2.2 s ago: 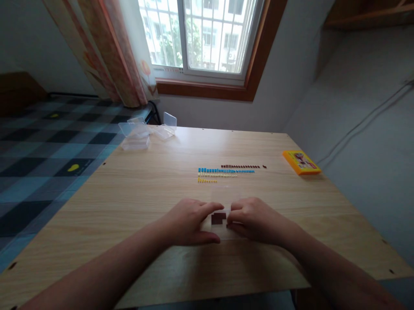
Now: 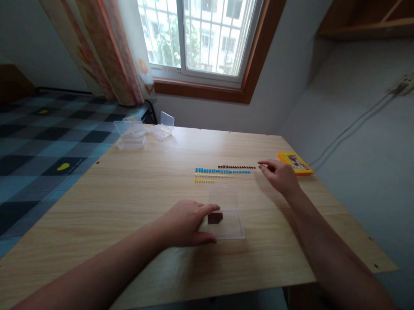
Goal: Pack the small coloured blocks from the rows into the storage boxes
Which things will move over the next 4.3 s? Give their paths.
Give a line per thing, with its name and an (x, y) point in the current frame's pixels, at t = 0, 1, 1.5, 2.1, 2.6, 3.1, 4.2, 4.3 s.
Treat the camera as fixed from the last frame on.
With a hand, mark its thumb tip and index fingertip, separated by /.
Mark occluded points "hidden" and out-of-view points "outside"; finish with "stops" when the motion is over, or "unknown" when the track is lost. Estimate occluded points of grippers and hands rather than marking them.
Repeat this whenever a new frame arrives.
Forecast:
small brown block: (255, 168) (257, 180) (225, 227) (222, 224) stops
right hand: (261, 167)/(258, 165) (260, 183)/(257, 186) (230, 226)/(233, 234) (228, 227)/(227, 232) (229, 226)/(230, 233) (229, 226)/(228, 232) (247, 175)/(242, 171) (246, 171)/(241, 167)

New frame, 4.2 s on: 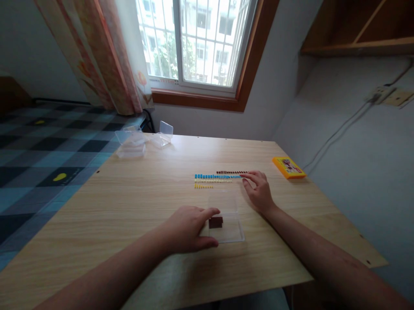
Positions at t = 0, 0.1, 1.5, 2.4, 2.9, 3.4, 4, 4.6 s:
left hand: (214, 245)/(218, 215) (215, 245)/(218, 216) (209, 216)/(208, 216) stops
right hand: (245, 179)/(240, 176) (244, 176)/(239, 173) (233, 173)/(228, 170) unknown

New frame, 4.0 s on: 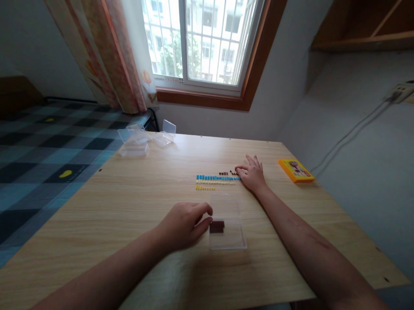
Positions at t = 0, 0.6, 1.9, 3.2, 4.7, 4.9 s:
small brown block: (237, 173) (240, 172) (230, 234) stops
left hand: (207, 219)/(209, 220) (208, 219)/(209, 220) (215, 247)/(217, 219) stops
right hand: (237, 169)/(236, 168) (240, 169)/(238, 168) (235, 238)/(235, 247) (233, 234)/(231, 239) (233, 234)/(236, 241) (233, 234)/(236, 240)

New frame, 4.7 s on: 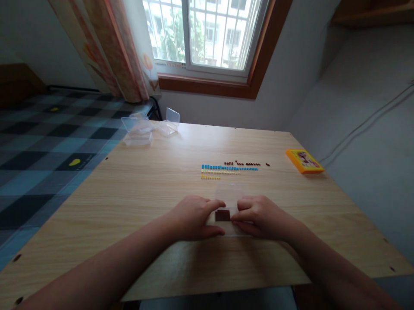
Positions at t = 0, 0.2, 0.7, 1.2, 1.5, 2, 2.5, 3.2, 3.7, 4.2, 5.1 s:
small brown block: (225, 164) (225, 164) (225, 164) (225, 164) (225, 164) (225, 164) (225, 164) (225, 163) (227, 163) (228, 162) (236, 222)
small brown block: (228, 164) (228, 164) (228, 164) (228, 164) (228, 164) (228, 164) (228, 164) (228, 162) (229, 162) (229, 161) (236, 219)
right hand: (238, 221)/(241, 227) (238, 221)/(241, 227) (236, 219)/(243, 226) (236, 221)/(242, 228) (235, 221)/(240, 227) (238, 170)/(235, 171) (229, 162)/(229, 163) (225, 163)/(224, 164) (229, 163)/(228, 164) (228, 163)/(227, 164) (242, 223)/(239, 229)

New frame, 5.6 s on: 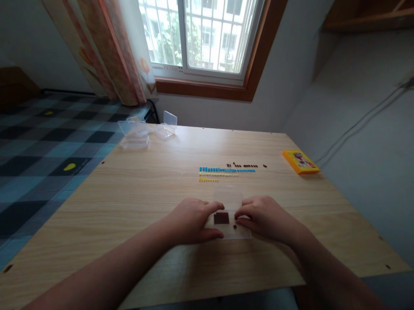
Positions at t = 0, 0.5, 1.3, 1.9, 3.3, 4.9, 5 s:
small brown block: (235, 226) (235, 226) (235, 226) (234, 220) (231, 214) stops
small brown block: (235, 219) (233, 218) (230, 214) stops
left hand: (219, 236)/(221, 211) (220, 236)/(220, 212) (219, 237)/(220, 212) (219, 236)/(220, 212) (219, 236)/(220, 212) (166, 162)/(156, 178) (167, 163)/(156, 176)
right hand: (239, 220)/(237, 224) (241, 222)/(237, 228) (239, 220)/(237, 226) (243, 223)/(236, 229) (240, 221)/(234, 224) (264, 168)/(261, 180) (264, 167)/(259, 177)

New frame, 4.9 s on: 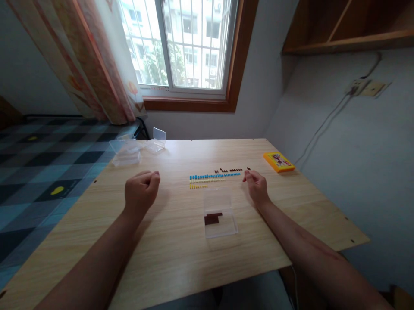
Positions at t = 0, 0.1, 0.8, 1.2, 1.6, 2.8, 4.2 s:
small brown block: (221, 169) (221, 169) (221, 169) (221, 169) (220, 168) (224, 160) (221, 223)
small brown block: (223, 171) (223, 171) (223, 171) (223, 171) (222, 171) (225, 161) (227, 225)
left hand: (159, 174)/(150, 190) (159, 175)/(149, 188) (156, 179)/(150, 186) (149, 184)/(149, 182) (151, 187)/(151, 184) (152, 186)/(153, 182) (161, 180)/(166, 181)
right hand: (246, 170)/(246, 182) (246, 170)/(244, 179) (237, 163)/(233, 161) (222, 169)/(221, 168) (223, 171)/(220, 168) (227, 162)/(226, 164) (232, 222)/(229, 229)

